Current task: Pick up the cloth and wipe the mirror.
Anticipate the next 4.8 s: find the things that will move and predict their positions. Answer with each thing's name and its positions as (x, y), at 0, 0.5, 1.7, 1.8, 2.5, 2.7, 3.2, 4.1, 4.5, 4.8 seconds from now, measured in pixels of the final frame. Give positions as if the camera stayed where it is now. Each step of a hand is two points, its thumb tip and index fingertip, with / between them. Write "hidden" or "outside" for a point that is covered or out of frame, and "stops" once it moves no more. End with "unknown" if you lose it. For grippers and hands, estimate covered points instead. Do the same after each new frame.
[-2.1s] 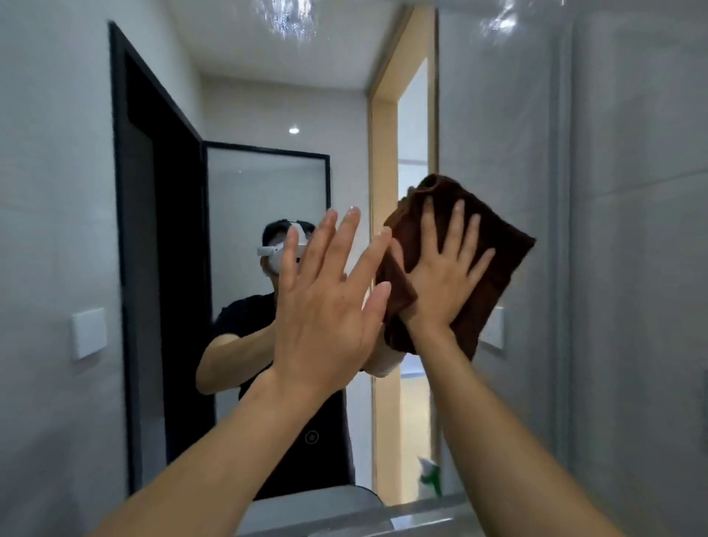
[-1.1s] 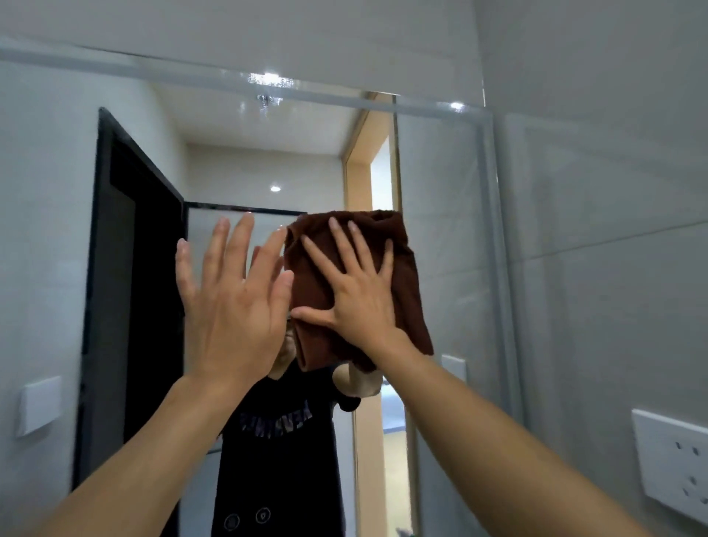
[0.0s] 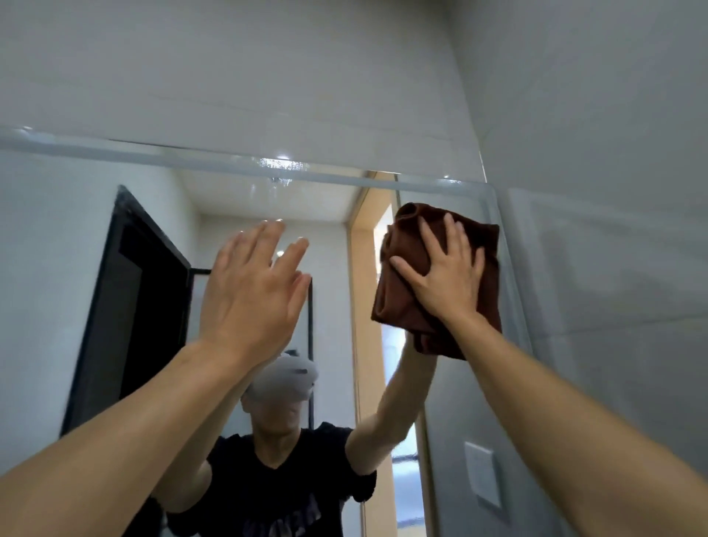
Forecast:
brown cloth: (437, 279) (383, 214) outside outside (315, 241) (386, 258) (197, 274) (267, 339) (490, 370) (442, 385)
left hand: (300, 275)/(293, 243) (202, 288)/(202, 261) outside outside (196, 284)/(202, 262) (245, 298)/(254, 275) outside (218, 351)/(224, 303) (354, 358)/(352, 313) (246, 390)/(236, 339)
right hand: (396, 259)/(423, 222) (333, 189)/(367, 159) outside outside (257, 230)/(280, 184) (337, 245)/(362, 205) (113, 258)/(162, 208) (208, 344)/(218, 286) (447, 359)/(470, 318) (391, 370)/(423, 327)

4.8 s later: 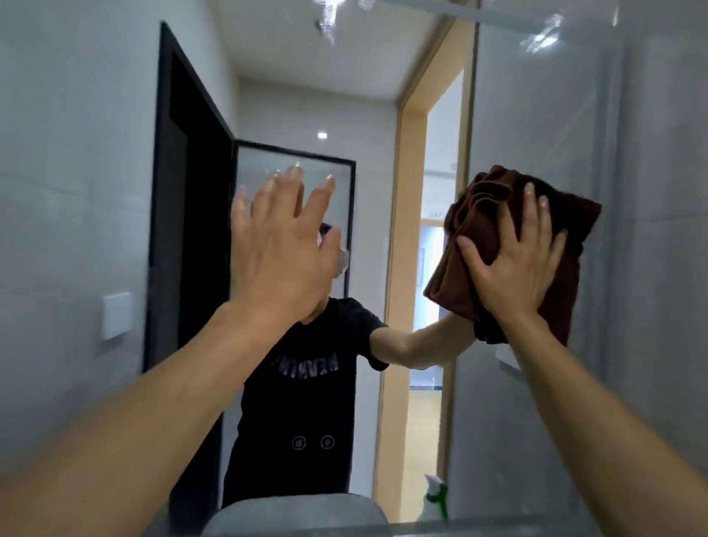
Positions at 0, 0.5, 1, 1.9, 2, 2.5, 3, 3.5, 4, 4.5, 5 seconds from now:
brown cloth: (511, 255) (172, 259) (115, 303) (522, 418) (483, 426) (93, 418) (109, 498) (302, 504) (496, 484) (556, 491) (571, 496)
left hand: (330, 228)/(320, 179) outside outside (370, 382)/(364, 334) (322, 390)/(316, 345) outside outside (226, 420)/(225, 375) (378, 422)/(376, 381) (562, 428)/(556, 386) (606, 446)/(594, 421)
right hand: (462, 235)/(502, 198) (87, 260)/(109, 189) (37, 328)/(41, 255) (476, 401)/(512, 374) (435, 407)/(469, 379) (6, 439)/(14, 369) outside outside/(241, 492) (444, 485)/(468, 437) (487, 491)/(510, 434) (516, 496)/(527, 451)

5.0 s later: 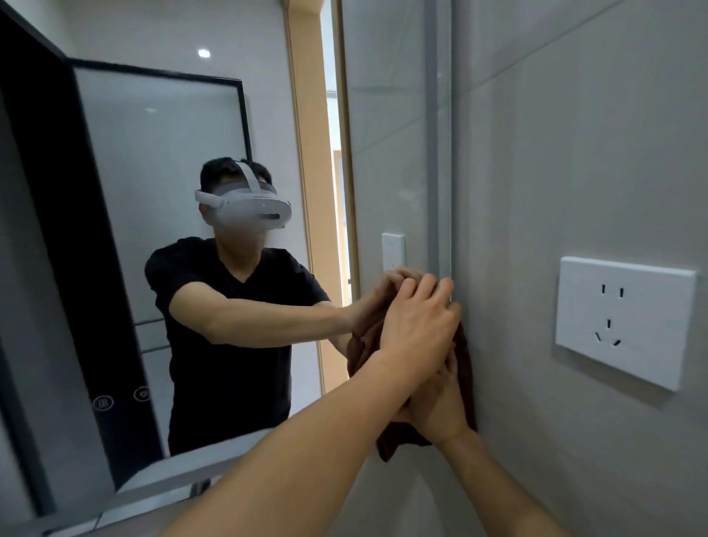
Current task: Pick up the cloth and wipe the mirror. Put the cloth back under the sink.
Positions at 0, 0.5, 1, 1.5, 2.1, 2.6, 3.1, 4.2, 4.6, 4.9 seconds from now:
brown cloth: (426, 382) (421, 358) (130, 432) outside outside outside outside outside outside outside
left hand: (453, 331)/(446, 310) (403, 295)/(397, 299) outside unknown
right hand: (380, 395)/(395, 351) (368, 391)/(358, 353) (68, 484)/(73, 445) outside unknown

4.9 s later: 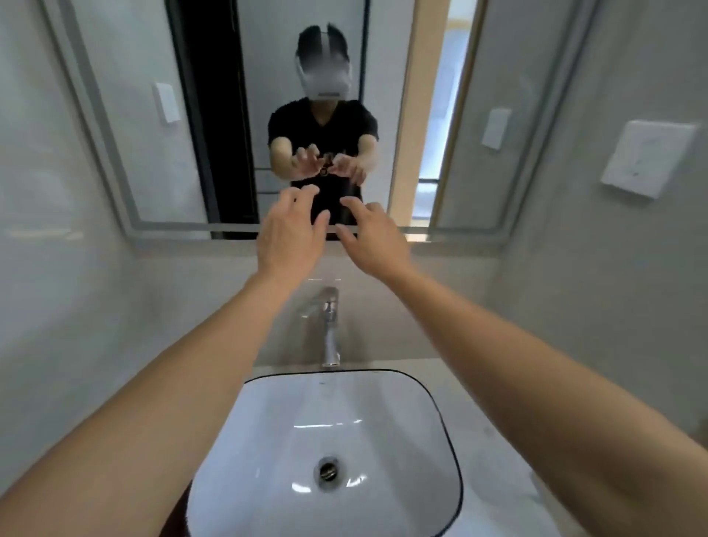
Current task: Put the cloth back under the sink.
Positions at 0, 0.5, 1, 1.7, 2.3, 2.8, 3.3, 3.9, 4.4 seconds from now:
white spray bottle with green trigger: hidden (524, 455) (524, 455) (514, 450) (482, 298) (292, 210) (253, 190) (293, 193) (297, 193)
left hand: (324, 211)/(313, 189) (487, 296)/(480, 277) (488, 363)/(485, 355) (469, 360)/(472, 359) (435, 178)/(447, 199) outside/(231, 53) outside/(170, 5) outside/(224, 22) outside/(233, 38)
right hand: (337, 224)/(344, 198) (536, 334)/(545, 313) (526, 404)/(564, 398) (504, 433)/(523, 434) (469, 270)/(480, 266) (284, 163)/(283, 153) (238, 128)/(230, 121) (281, 131)/(272, 126) (282, 132)/(276, 130)

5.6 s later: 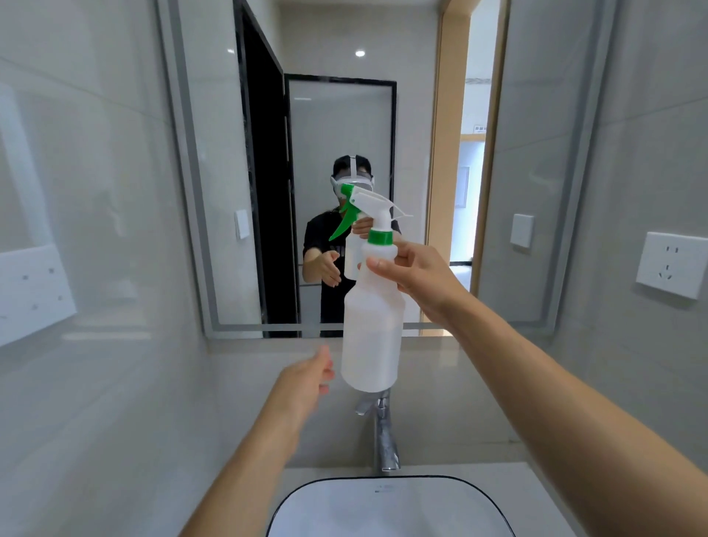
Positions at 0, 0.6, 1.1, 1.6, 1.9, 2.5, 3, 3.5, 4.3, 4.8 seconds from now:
white spray bottle with green trigger: (374, 304) (385, 330) (359, 468) outside outside outside outside outside outside outside
left hand: (323, 349)/(340, 366) (365, 418)/(350, 381) (404, 532)/(312, 483) outside outside outside outside outside outside outside
right hand: (369, 263)/(364, 252) (378, 289)/(374, 279) (344, 410)/(332, 390) outside outside outside outside outside outside outside

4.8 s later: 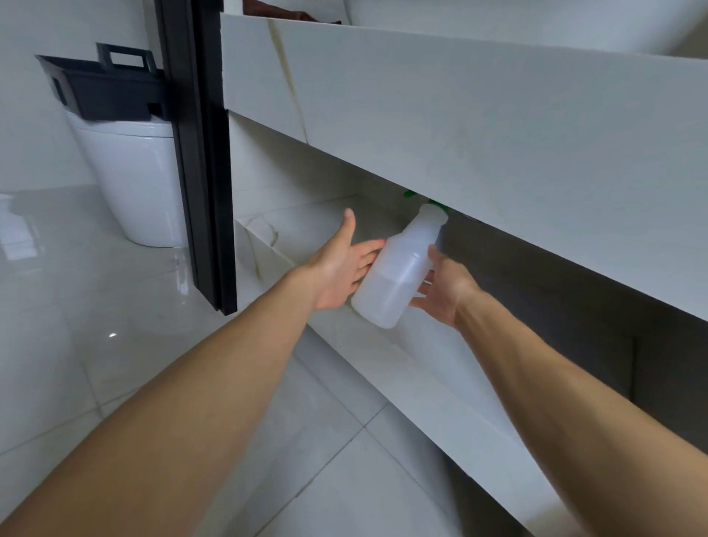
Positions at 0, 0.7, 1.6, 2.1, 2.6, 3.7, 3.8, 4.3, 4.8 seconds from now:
white spray bottle with green trigger: (400, 266) (443, 270) (441, 273) (442, 275) (444, 275) (444, 275) hidden hidden hidden
left hand: (351, 211)/(388, 246) (405, 234)/(429, 254) (404, 242)/(427, 258) (408, 244)/(431, 260) (391, 239)/(408, 255) outside outside outside outside
right hand: (428, 247)/(411, 255) (467, 272)/(464, 255) (463, 293)/(453, 280) (469, 297)/(459, 285) (479, 305)/(474, 296) (254, 19)/(249, 24) outside outside outside

